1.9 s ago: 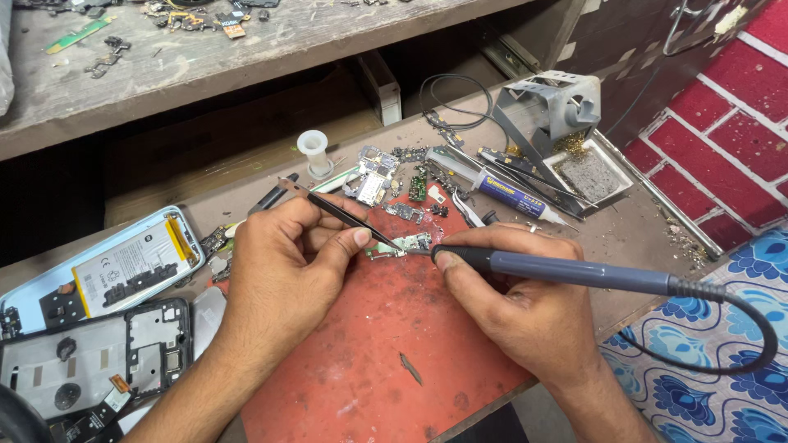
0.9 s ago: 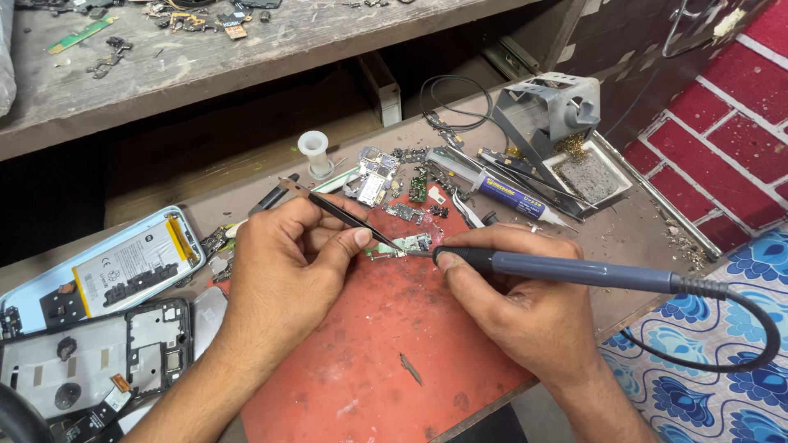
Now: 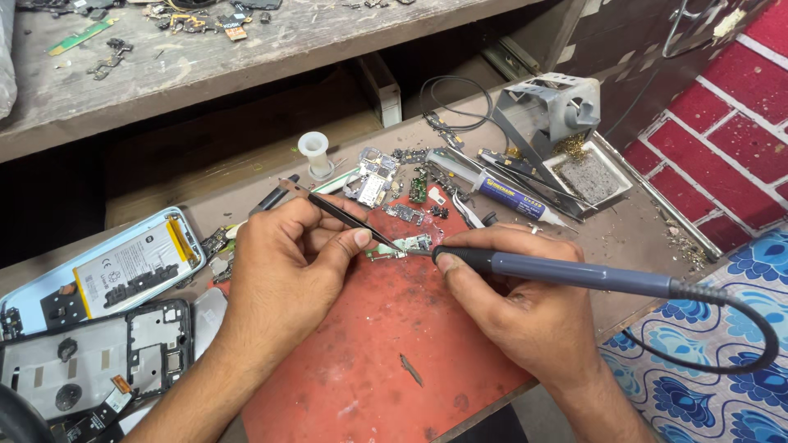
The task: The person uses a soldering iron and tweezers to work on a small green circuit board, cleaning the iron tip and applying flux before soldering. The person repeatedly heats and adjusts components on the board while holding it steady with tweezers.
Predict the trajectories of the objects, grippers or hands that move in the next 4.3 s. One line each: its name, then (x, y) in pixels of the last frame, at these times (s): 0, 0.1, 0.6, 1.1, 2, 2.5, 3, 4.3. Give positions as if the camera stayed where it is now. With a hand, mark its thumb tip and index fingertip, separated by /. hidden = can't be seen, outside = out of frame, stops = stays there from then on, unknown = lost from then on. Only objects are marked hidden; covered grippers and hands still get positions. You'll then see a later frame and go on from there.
blue-grey soldering iron: (557, 271) (555, 271) (556, 271) (556, 270) (603, 250) (609, 251) (613, 254) (599, 258)
black-handled metal tweezers: (339, 213) (338, 213) (338, 214) (341, 212) (422, 206) (421, 222) (430, 206) (367, 219)
small green circuit board: (401, 247) (401, 247) (401, 247) (401, 247) (419, 244) (419, 236) hidden (408, 240)
left hand: (361, 235)/(357, 236) (361, 235)/(357, 238) (360, 236)/(358, 232) (364, 234)/(359, 235) (402, 222)/(415, 225) (423, 250)/(432, 212) (405, 229)/(419, 212) (388, 240)/(376, 214)
right hand: (448, 262)/(449, 246) (448, 260)/(449, 244) (449, 260)/(449, 244) (450, 260)/(452, 243) (516, 213)/(508, 198) (533, 209)/(527, 190) (532, 209)/(527, 191) (510, 220)/(504, 200)

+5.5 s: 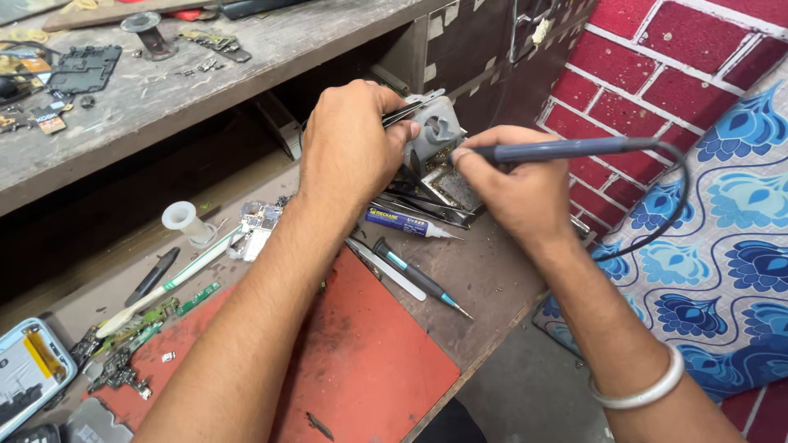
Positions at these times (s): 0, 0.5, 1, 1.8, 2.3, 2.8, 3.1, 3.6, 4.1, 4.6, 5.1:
blue-grey soldering iron: (542, 150) (517, 172) (524, 168) (532, 163) (525, 170) (528, 165) (524, 164) (534, 156) (579, 172) (511, 206) (484, 218)
black-handled metal tweezers: (398, 114) (395, 116) (396, 116) (397, 115) (400, 116) (400, 115) (399, 113) (400, 114) (397, 117) (167, 182) (177, 217)
left hand: (415, 125)/(403, 96) (411, 128)/(399, 103) (414, 128)/(403, 103) (415, 128)/(400, 102) (415, 128)/(403, 101) (414, 128)/(404, 103) (413, 128)/(404, 105) (414, 126)/(406, 104) (411, 127)/(404, 105) (183, 190)/(181, 164) (193, 231)/(170, 181)
right hand: (458, 151)/(460, 147) (454, 153)/(461, 151) (459, 154)/(461, 148) (458, 152)/(455, 153) (461, 155)/(464, 154) (465, 146)/(466, 142) (464, 148)/(467, 142) (459, 147)/(456, 151) (525, 156)/(509, 155) (477, 189)/(462, 196) (438, 201)/(441, 216)

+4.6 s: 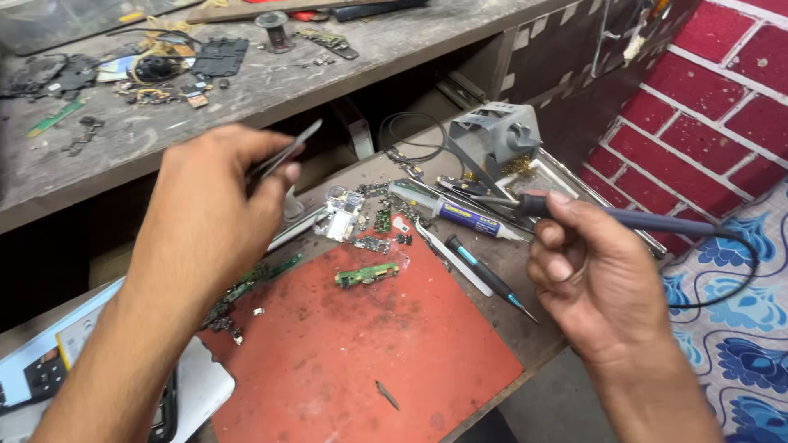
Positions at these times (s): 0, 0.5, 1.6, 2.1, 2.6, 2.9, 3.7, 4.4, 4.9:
blue-grey soldering iron: (597, 215) (568, 224) (558, 237) (557, 235) (555, 234) (554, 235) (551, 235) (531, 224) (525, 199)
black-handled metal tweezers: (277, 158) (273, 190) (330, 229) (333, 245) (337, 247) (340, 243) (341, 243) (236, 188) (244, 203)
white plastic spool: (291, 204) (291, 204) (371, 224) (382, 220) (387, 223) (387, 223) (386, 224) (269, 179) (273, 205)
left hand: (290, 166)/(290, 143) (284, 205)/(270, 158) (372, 251)/(378, 233) (389, 250)/(378, 226) (393, 252)/(380, 232) (392, 253)/(379, 233) (391, 253)/(380, 230) (281, 196)/(268, 150) (283, 219)/(256, 184)
right hand: (563, 196)/(544, 201) (521, 203)/(521, 218) (498, 231)/(485, 231) (498, 228)/(487, 240) (497, 228)/(487, 235) (497, 230)/(487, 237) (493, 230)/(484, 237) (457, 225)/(450, 237) (452, 205)/(445, 210)

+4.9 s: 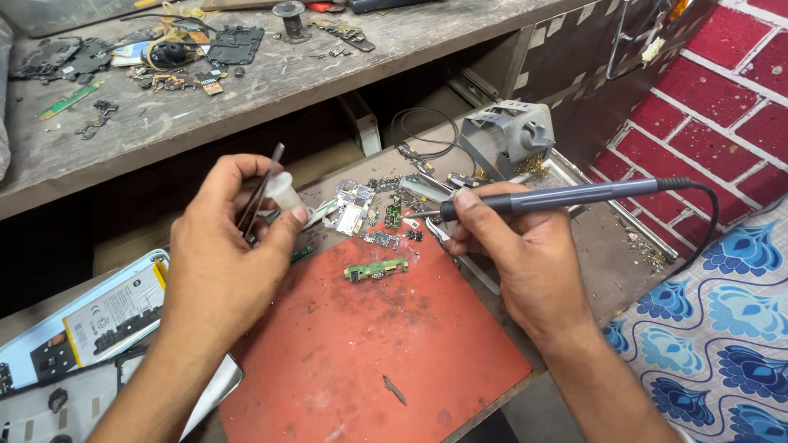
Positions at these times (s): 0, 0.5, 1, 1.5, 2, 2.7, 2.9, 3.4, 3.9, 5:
blue-grey soldering iron: (542, 198) (548, 222) (537, 232) (536, 236) (534, 240) (513, 248) (504, 250) (501, 254) (495, 248) (496, 264)
black-handled metal tweezers: (259, 193) (283, 211) (289, 207) (358, 268) (339, 251) (323, 218) (321, 219) stops
white plastic spool: (287, 197) (297, 219) (307, 222) (301, 219) (301, 219) hidden hidden hidden hidden hidden
left hand: (297, 211)/(271, 175) (311, 230)/(281, 201) (313, 238)/(300, 192) (367, 279)/(372, 248) (360, 271)/(350, 240) (343, 236)/(333, 232) (342, 238)/(331, 236) (346, 237)/(337, 228) (345, 242)/(333, 243) (344, 240)/(333, 238)
right hand: (467, 203)/(459, 207) (477, 211)/(467, 198) (462, 225)/(454, 211) (462, 224)/(452, 209) (454, 232)/(450, 211) (423, 254)/(425, 242) (416, 260)/(418, 246) (412, 270)/(413, 258) (411, 269)/(409, 256) (408, 278)/(411, 262)

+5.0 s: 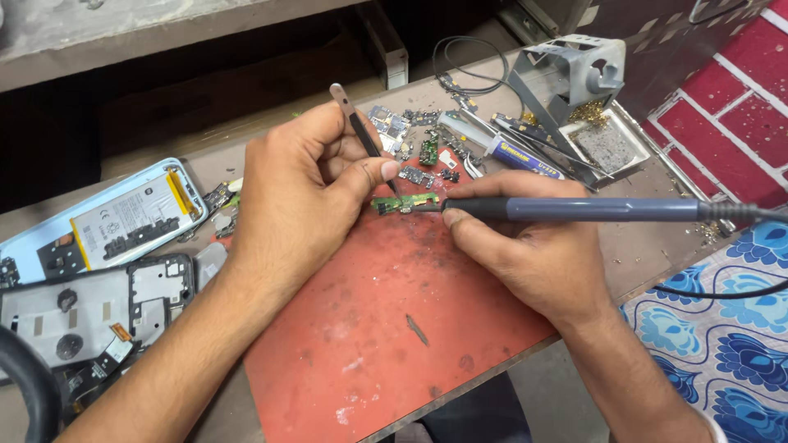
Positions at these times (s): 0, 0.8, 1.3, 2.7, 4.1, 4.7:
blue-grey soldering iron: (557, 209) (555, 238) (558, 237) (561, 225) (557, 224) (551, 224)

